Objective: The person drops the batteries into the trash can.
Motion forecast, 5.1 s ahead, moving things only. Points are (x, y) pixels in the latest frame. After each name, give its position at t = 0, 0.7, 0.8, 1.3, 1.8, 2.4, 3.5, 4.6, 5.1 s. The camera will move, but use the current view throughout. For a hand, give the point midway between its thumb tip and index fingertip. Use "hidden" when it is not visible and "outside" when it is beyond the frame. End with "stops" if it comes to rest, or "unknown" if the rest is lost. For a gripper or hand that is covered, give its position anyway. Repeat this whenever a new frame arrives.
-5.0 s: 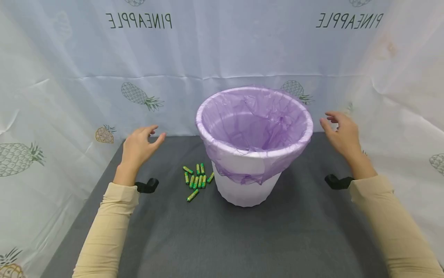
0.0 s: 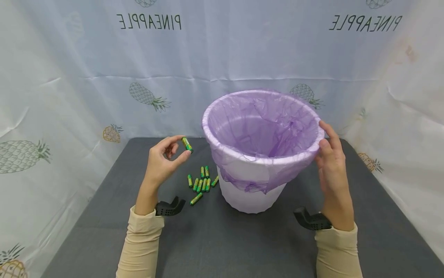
green and yellow battery: (187, 144) (192, 128) (192, 126) (202, 121) (212, 121) hidden hidden hidden hidden
left hand: (185, 146) (190, 129) (190, 127) (200, 122) (210, 122) (212, 123) (188, 149) (189, 169) (186, 174)

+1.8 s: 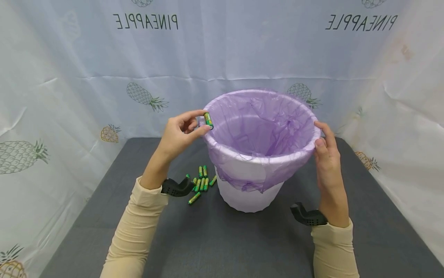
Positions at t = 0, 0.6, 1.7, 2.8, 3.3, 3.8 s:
left hand: (207, 122) (209, 122) (186, 149) (186, 169) (185, 174) (186, 179)

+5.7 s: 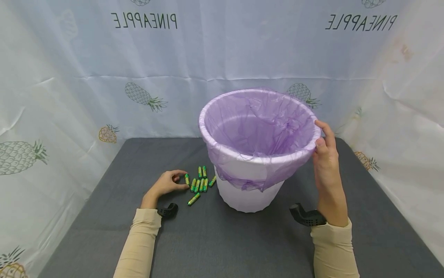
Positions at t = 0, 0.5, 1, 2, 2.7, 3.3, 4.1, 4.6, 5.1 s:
green and yellow battery: (187, 179) (187, 178) (187, 175) (187, 165) (189, 157) (187, 145) (188, 131) (196, 124) (204, 122)
left hand: (187, 182) (186, 181) (186, 178) (187, 168) (189, 160) (186, 147) (187, 133) (195, 127) (203, 126)

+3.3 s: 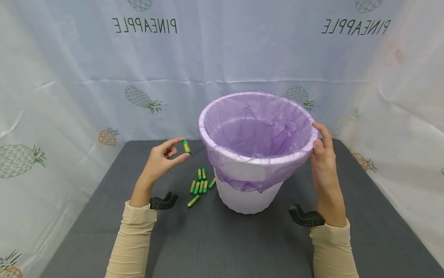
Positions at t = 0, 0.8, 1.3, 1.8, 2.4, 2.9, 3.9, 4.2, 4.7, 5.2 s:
green and yellow battery: (187, 147) (188, 133) (196, 126) (204, 124) hidden hidden hidden hidden hidden hidden
left hand: (185, 149) (186, 135) (195, 129) (202, 128) (206, 127) (198, 130) (187, 155) (185, 162) (185, 170) (187, 178)

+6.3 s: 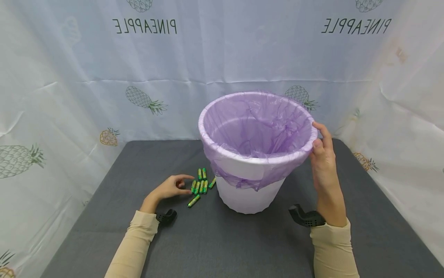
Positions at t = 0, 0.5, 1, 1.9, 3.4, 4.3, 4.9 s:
green and yellow battery: (194, 186) (193, 186) (192, 187) (192, 185) (189, 164) (189, 146) (189, 134)
left hand: (191, 188) (192, 188) (192, 190) (191, 188) (188, 168) (187, 149) (187, 137)

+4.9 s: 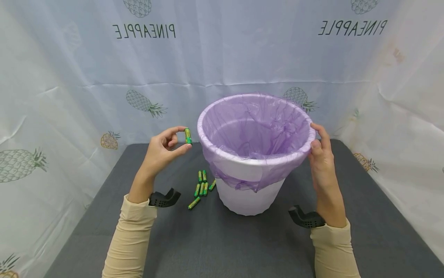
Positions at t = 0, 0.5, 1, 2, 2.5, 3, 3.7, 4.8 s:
green and yellow battery: (188, 136) (190, 131) (195, 128) (210, 136) hidden hidden hidden hidden
left hand: (186, 139) (188, 134) (193, 131) (204, 129) (199, 131) (191, 137) (189, 147) (196, 160)

